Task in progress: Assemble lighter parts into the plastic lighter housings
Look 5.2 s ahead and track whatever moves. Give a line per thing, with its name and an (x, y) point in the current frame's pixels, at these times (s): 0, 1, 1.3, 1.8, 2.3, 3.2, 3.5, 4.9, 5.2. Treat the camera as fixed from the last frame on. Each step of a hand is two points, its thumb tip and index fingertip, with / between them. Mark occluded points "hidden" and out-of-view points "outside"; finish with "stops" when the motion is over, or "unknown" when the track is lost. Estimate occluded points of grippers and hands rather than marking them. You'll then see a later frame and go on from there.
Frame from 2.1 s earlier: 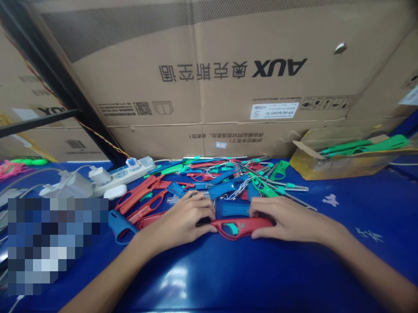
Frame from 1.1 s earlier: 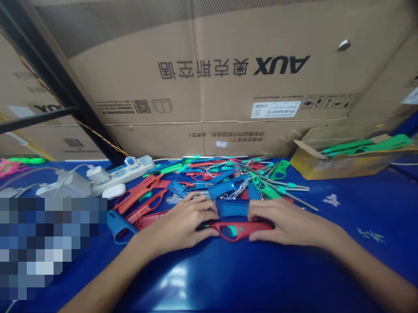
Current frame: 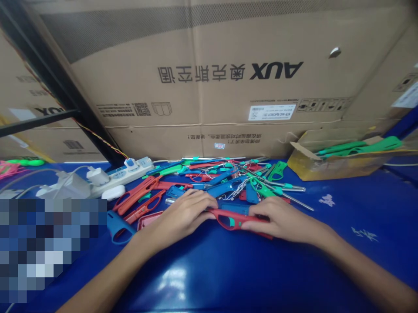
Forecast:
red lighter with green trigger: (238, 220) (243, 207) (246, 206) (243, 206) (241, 210) (239, 217) (239, 221) (236, 228) (237, 227)
small green nozzle collar: hidden hidden hidden hidden (210, 206) (209, 218) (208, 222) (207, 230) (208, 230)
left hand: (216, 217)/(219, 212) (207, 208)/(210, 188) (193, 194)/(200, 180) (204, 204)/(210, 198) (212, 211)/(215, 204) (222, 221)/(225, 212) (225, 232)/(222, 222) (226, 241)/(218, 232) (227, 240)/(218, 232)
right hand: (243, 227)/(263, 231) (250, 215)/(264, 218) (252, 214)/(266, 216) (251, 215)/(262, 215) (249, 220)/(260, 218) (247, 226)/(261, 226) (256, 213)/(255, 212) (342, 221)/(364, 227) unknown

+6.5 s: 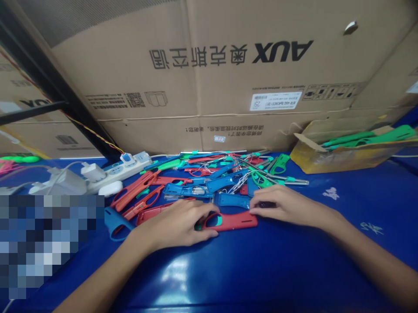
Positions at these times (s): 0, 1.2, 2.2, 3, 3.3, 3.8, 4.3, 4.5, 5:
small purple-handled screwdriver: (264, 205) (264, 205) (265, 207) (267, 196) (271, 192) (267, 193) (266, 196) (264, 197) (258, 199)
right hand: (253, 213)/(253, 215) (252, 215)/(256, 217) (251, 216)/(247, 214) (265, 182)/(260, 181) (274, 178)/(275, 179) (266, 185)/(267, 185) (264, 189)/(262, 186) (265, 190)/(257, 184) (261, 195)/(254, 184)

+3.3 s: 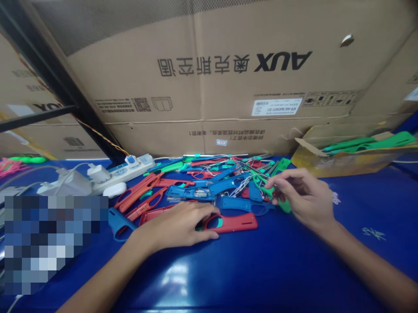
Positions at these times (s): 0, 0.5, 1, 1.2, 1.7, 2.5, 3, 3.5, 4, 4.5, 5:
small purple-handled screwdriver: (273, 195) (269, 197) (268, 199) (266, 200) (260, 202) (263, 198) stops
right hand: (275, 182)/(277, 182) (268, 188)/(269, 189) (266, 192)/(264, 189) (267, 193)/(259, 187) (263, 198)/(256, 187) (270, 194)/(259, 186) (269, 193)/(258, 185) (271, 193)/(262, 191) (271, 192)/(264, 188) stops

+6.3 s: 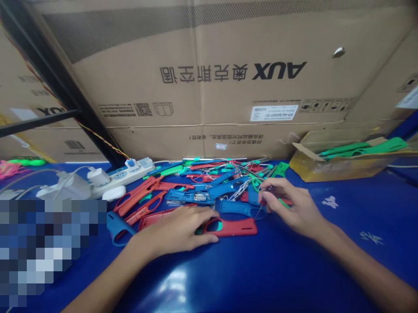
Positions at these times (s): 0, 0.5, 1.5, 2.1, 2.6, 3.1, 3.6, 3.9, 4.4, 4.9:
right hand: (266, 196)/(260, 188) (265, 196)/(260, 188) (264, 197)/(259, 187) (260, 199)/(263, 191) (267, 193)/(259, 187) (263, 196)/(260, 184) (267, 194)/(254, 182) (265, 196)/(255, 186) (264, 199)/(262, 194) (269, 196)/(256, 185)

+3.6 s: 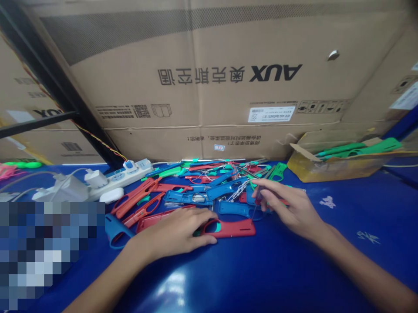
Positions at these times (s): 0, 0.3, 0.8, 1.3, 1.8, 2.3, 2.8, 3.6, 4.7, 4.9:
small purple-handled screwdriver: (258, 199) (260, 203) (265, 207) (262, 202) (263, 201) (262, 201) (259, 199) (262, 201) (261, 198) (261, 202)
right hand: (265, 194)/(252, 183) (263, 197)/(253, 186) (262, 199)/(260, 195) (267, 196)/(254, 185) (268, 196)/(257, 190) (270, 195)/(259, 190) (260, 199)/(251, 184) (254, 208)/(256, 189) (262, 200)/(254, 185) (267, 197)/(254, 187)

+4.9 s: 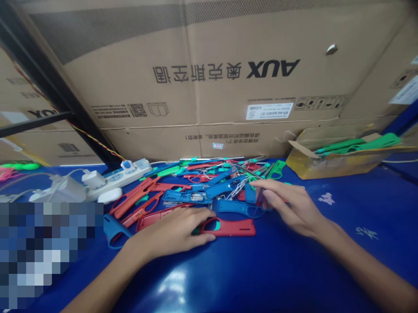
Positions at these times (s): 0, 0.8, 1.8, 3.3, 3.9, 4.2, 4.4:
red lighter with green trigger: (226, 227) (226, 227) (228, 238) (226, 226) stops
right hand: (265, 195)/(251, 185) (264, 195)/(252, 185) (253, 203)/(244, 183) (269, 189)/(255, 187) (266, 191)/(259, 185) (270, 191)/(255, 185) (266, 192)/(256, 186)

